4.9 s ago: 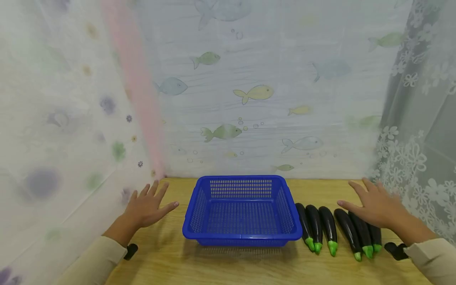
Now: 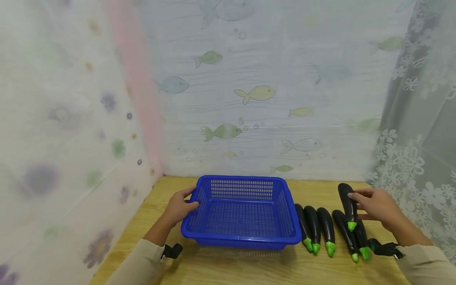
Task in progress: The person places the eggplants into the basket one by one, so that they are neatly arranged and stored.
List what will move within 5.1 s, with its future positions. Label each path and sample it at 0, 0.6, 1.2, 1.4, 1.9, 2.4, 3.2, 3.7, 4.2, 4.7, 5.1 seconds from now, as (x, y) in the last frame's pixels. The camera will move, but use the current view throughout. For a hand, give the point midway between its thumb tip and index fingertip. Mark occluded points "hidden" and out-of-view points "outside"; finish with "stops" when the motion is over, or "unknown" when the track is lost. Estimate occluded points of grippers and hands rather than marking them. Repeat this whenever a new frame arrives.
dark purple eggplant with green stem: (349, 205) (329, 200) (301, 196) (296, 196) (279, 195) (263, 200) (244, 205) (234, 209) (225, 213) (217, 215) (211, 216)
right hand: (349, 192) (328, 186) (300, 184) (294, 183) (276, 183) (261, 188) (242, 193) (232, 198) (225, 203) (218, 205) (212, 208)

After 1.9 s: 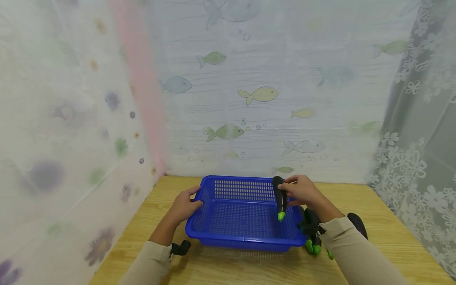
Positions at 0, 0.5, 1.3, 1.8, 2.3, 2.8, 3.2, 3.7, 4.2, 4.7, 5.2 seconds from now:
dark purple eggplant with green stem: (281, 196) (265, 201) (246, 205) (236, 210) (227, 214) (219, 215) (213, 216) stops
right hand: (278, 185) (263, 188) (244, 193) (234, 199) (227, 203) (219, 205) (213, 208) (214, 209) (215, 209) (216, 206) (221, 197)

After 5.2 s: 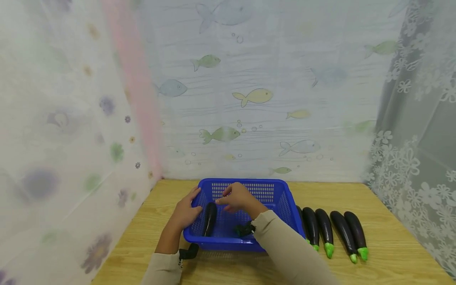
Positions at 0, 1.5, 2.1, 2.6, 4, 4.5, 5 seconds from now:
dark purple eggplant with green stem: (356, 234) (356, 234) (356, 234) (356, 234) (357, 233) (357, 227) (347, 218)
right hand: (218, 199) (301, 198) (326, 205) (341, 205) (349, 218) (350, 211) (344, 200)

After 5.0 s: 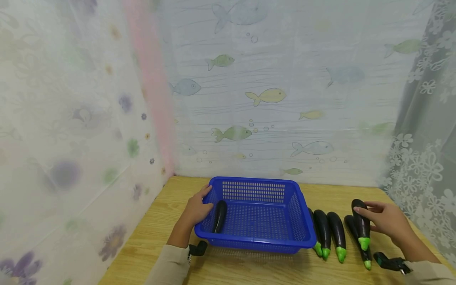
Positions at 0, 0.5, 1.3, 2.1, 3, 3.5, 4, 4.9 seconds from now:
dark purple eggplant with green stem: (361, 222) (349, 212) (331, 200) (307, 194) (282, 196) (272, 199) (265, 203) (252, 208)
right hand: (359, 204) (345, 194) (327, 182) (304, 177) (280, 181) (270, 184) (262, 187) (251, 195)

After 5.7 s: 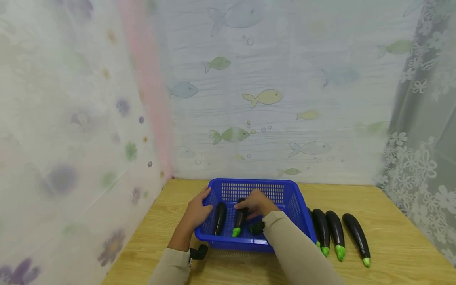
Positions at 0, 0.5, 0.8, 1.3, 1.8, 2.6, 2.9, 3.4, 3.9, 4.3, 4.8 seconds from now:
dark purple eggplant with green stem: (239, 216) (234, 217) (231, 218) stops
right hand: (238, 206) (231, 207) (229, 208) (228, 209) (228, 210) (231, 206) (234, 195) (245, 183) (264, 179) (285, 182) (311, 189)

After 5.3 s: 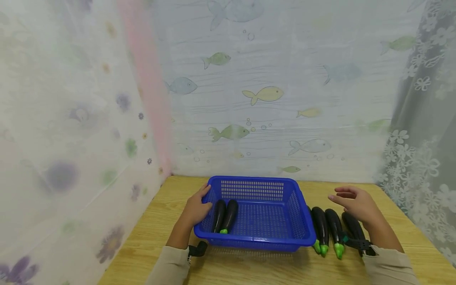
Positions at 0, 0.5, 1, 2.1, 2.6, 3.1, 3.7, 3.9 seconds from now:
slender eggplant with pale green stem: (356, 233) (356, 233) (356, 233) (356, 237) (356, 226) (351, 218) (336, 207) (330, 203)
right hand: (330, 192) (343, 202) (350, 207) (348, 217) (353, 202) (346, 198) (334, 188) (328, 184)

